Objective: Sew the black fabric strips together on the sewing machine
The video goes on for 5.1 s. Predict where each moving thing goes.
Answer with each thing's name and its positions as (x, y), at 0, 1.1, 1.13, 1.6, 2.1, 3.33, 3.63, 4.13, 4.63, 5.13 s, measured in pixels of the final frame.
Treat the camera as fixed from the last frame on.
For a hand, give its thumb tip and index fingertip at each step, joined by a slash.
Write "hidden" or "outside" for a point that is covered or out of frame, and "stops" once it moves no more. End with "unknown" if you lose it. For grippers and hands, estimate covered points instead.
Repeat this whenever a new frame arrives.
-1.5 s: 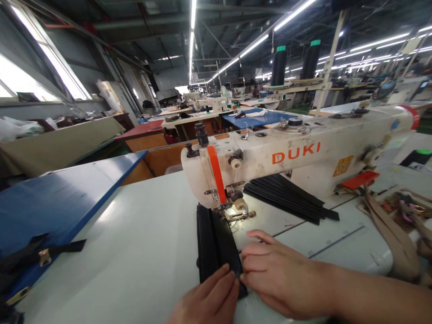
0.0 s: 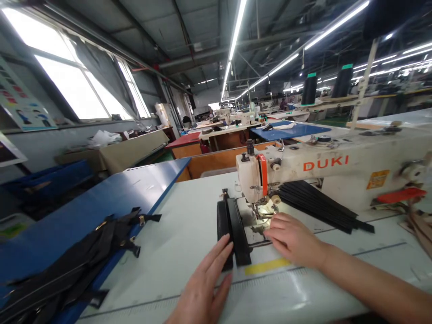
black zipper panel with gold slider: hidden hidden hidden (39, 294) (33, 291) (243, 271) (242, 271) (239, 259) (243, 250) (243, 244)
left hand: (226, 272)/(234, 247) (231, 224)/(231, 210) (231, 227)/(230, 212) (94, 270)/(87, 257) (66, 278)/(64, 270) unknown

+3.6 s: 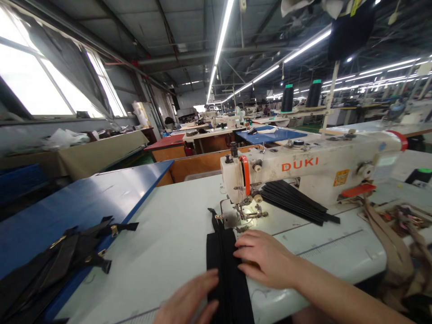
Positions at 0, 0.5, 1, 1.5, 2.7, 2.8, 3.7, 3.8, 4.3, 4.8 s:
black zipper panel with gold slider: (226, 273) (223, 262) (227, 253) (228, 247) (233, 285) (233, 285) (228, 267) (228, 264) (227, 256) (229, 253)
black fabric strip: hidden hidden hidden hidden outside outside (235, 277) (234, 274) (232, 264) (234, 260)
left hand: (213, 301)/(218, 276) (222, 205)/(219, 202) (224, 207)/(219, 196) (219, 205)/(220, 201) unknown
right hand: (239, 268)/(234, 262) (239, 268)/(235, 261) (238, 265)/(232, 254) (297, 203)/(290, 195) (289, 290)/(283, 302) (250, 271)/(251, 283) (238, 288)/(229, 252) (238, 291)/(229, 254) (234, 294)/(232, 262) (238, 274)/(227, 255)

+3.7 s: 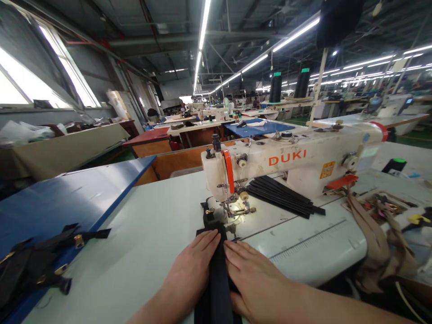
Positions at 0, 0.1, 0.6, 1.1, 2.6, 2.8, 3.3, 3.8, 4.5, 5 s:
black zipper panel with gold slider: (211, 274) (211, 271) (211, 261) (213, 257) (212, 266) (213, 271) (214, 269) (226, 253) (225, 256) (228, 253)
black fabric strip: (220, 283) (219, 279) (217, 267) (219, 263) (223, 274) (225, 277) (225, 276) (235, 258) (238, 266) (239, 255)
left hand: (205, 255)/(224, 237) (205, 255)/(224, 237) (205, 254)/(223, 235) (207, 253)/(224, 234) (204, 253)/(224, 235) (204, 251)/(223, 234) (213, 245)/(223, 232) (223, 229)/(231, 221) (226, 236)/(232, 225) (236, 313)/(252, 297)
right hand: (222, 297)/(213, 256) (222, 299)/(213, 258) (219, 300)/(218, 264) (224, 277)/(212, 258) (233, 294)/(230, 278) (230, 268)/(228, 258) (223, 254)/(224, 255) (232, 239)/(232, 240) (237, 240)/(230, 237) (266, 281)/(253, 282)

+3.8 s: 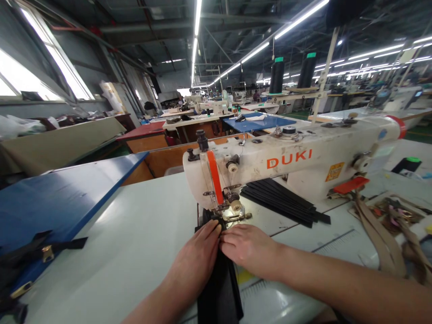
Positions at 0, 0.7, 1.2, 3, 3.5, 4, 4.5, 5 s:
black fabric strip: (227, 274) (230, 285) (230, 276) (230, 273) (229, 273) (228, 269) (226, 268) (229, 273)
left hand: (214, 241)/(223, 230) (217, 250)/(225, 236) outside unknown
right hand: (224, 252)/(224, 252) (229, 253)/(222, 249) (261, 312)/(246, 312) outside/(248, 321) (259, 313)/(245, 312) (228, 285)/(222, 262) (229, 282)/(220, 258) (228, 280)/(221, 261)

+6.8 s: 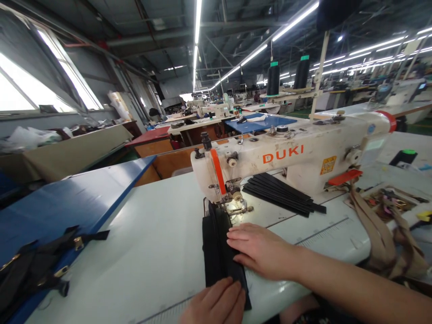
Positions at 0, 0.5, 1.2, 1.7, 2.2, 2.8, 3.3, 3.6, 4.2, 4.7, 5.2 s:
black zipper panel with gold slider: (218, 254) (215, 251) (215, 229) (209, 209) (208, 203) (180, 282) (166, 279) (189, 261) (195, 270) (175, 284) (188, 295)
black fabric strip: (232, 255) (228, 252) (227, 231) (220, 210) (219, 205) (197, 277) (157, 281) (181, 261) (185, 270) (164, 278) hidden
black fabric strip: hidden hidden hidden hidden hidden hidden hidden hidden (286, 182) outside (178, 295)
right hand: (234, 262)/(226, 249) (237, 282)/(228, 264) (230, 243)/(226, 238) (233, 227)/(231, 233) (233, 227)/(234, 233) (236, 233)/(236, 242) (244, 234)/(246, 241) (297, 194)/(293, 193) (310, 190)/(300, 190) (287, 233)/(276, 229) (200, 295)/(192, 257)

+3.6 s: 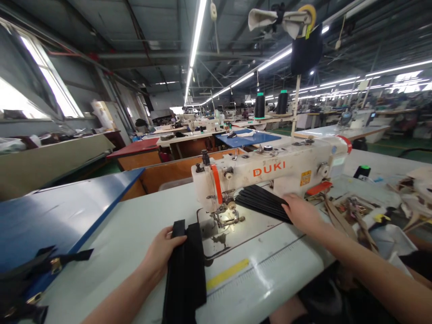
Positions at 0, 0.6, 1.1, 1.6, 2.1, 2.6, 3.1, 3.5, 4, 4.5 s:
black zipper panel with gold slider: (184, 274) (190, 283) (184, 279) (188, 301) (189, 290) (191, 292) (212, 286) (215, 275) (215, 269) (214, 270)
black fabric strip: (175, 274) (180, 284) (174, 274) hidden hidden hidden hidden hidden hidden hidden
black fabric strip: hidden (274, 193) (271, 297) (176, 305) (198, 292) (194, 294) (217, 292) (221, 281) (220, 277) (220, 277)
left hand: (188, 236)/(184, 227) (182, 242)/(177, 228) outside/(238, 318) (171, 275)/(188, 253) (185, 270)/(200, 249) (182, 271)/(199, 248) (200, 280)/(224, 251) (203, 272)/(222, 251) (205, 270)/(222, 247) (203, 268)/(226, 245)
right hand: (284, 204)/(280, 203) (294, 200)/(285, 200) (273, 228)/(265, 225) (198, 302)/(189, 267) outside/(197, 298) (201, 286)/(205, 286) (224, 306)/(222, 285) (224, 297)/(211, 278) (223, 289)/(216, 271) (222, 289)/(215, 268)

